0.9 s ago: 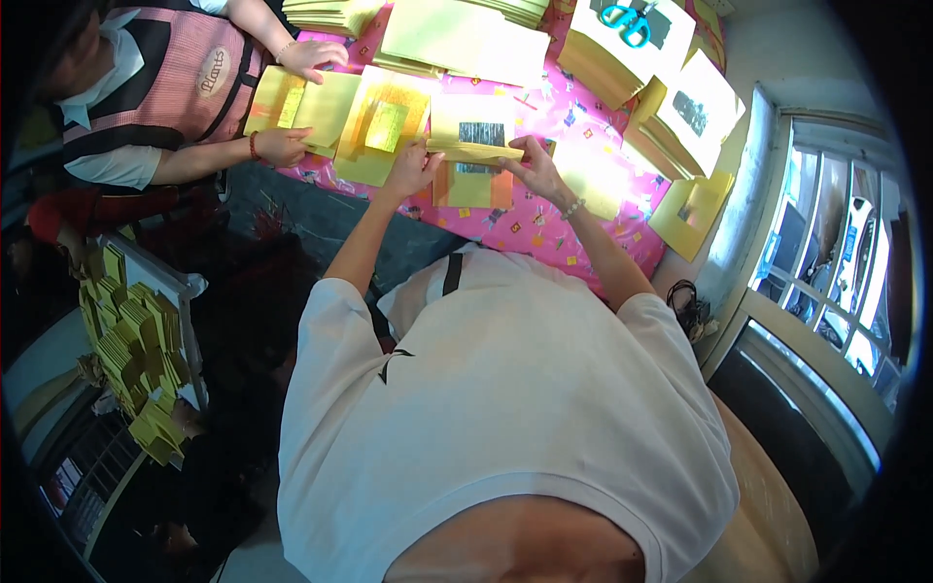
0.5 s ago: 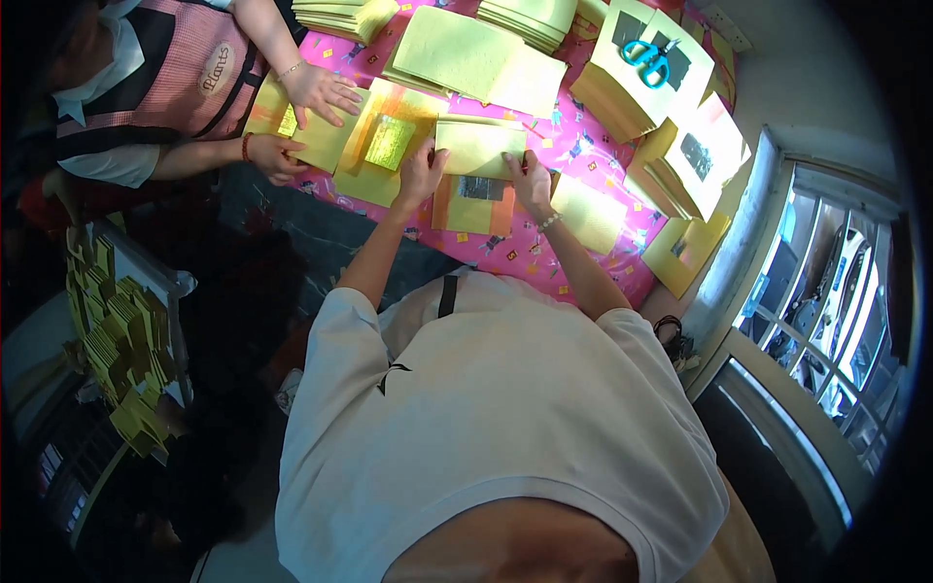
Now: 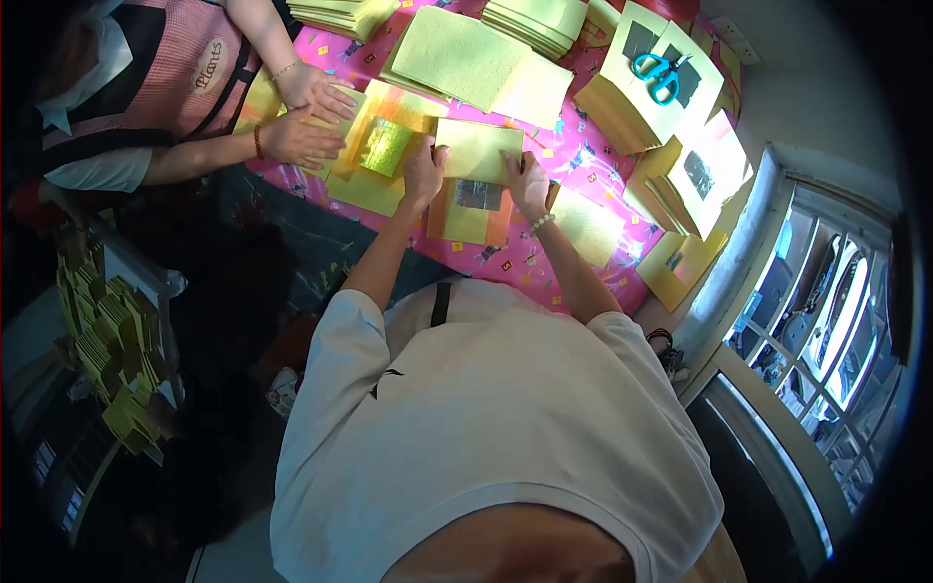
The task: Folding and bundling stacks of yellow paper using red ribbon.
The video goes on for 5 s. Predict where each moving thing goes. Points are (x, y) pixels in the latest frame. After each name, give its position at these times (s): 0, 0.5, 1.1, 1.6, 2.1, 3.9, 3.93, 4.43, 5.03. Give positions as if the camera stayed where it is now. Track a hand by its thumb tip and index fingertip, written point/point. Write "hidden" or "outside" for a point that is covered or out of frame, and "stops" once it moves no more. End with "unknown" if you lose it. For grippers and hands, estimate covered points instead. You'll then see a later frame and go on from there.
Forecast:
left hand: (448, 149)/(436, 145) (447, 148)/(431, 136) (447, 146)/(432, 134) (446, 146)/(441, 145) (445, 145)/(439, 147) (469, 163)/(454, 144) (469, 164)/(455, 145) (468, 162)/(454, 145) (466, 174)/(458, 156)
right hand: (506, 154)/(518, 164) (510, 153)/(520, 164) (507, 150)/(519, 160) (507, 151)/(518, 160) (505, 152)/(516, 160) (486, 160)/(497, 155) (481, 161)/(491, 155) (480, 178)/(484, 173) (479, 179)/(486, 175)

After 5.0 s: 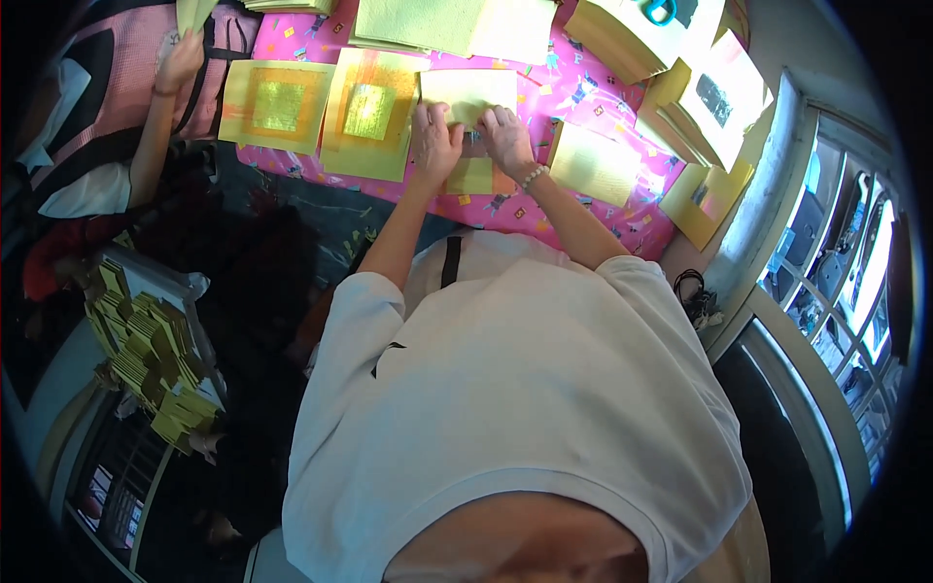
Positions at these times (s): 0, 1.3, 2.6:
yellow paper sheet with silver foil patch: (468, 98) (467, 96) (575, 133)
left hand: (462, 123)/(449, 107) (439, 128)/(430, 123) (533, 148)/(536, 135)
right hand: (478, 126)/(485, 121) (458, 129)/(481, 120) (612, 157)/(626, 144)

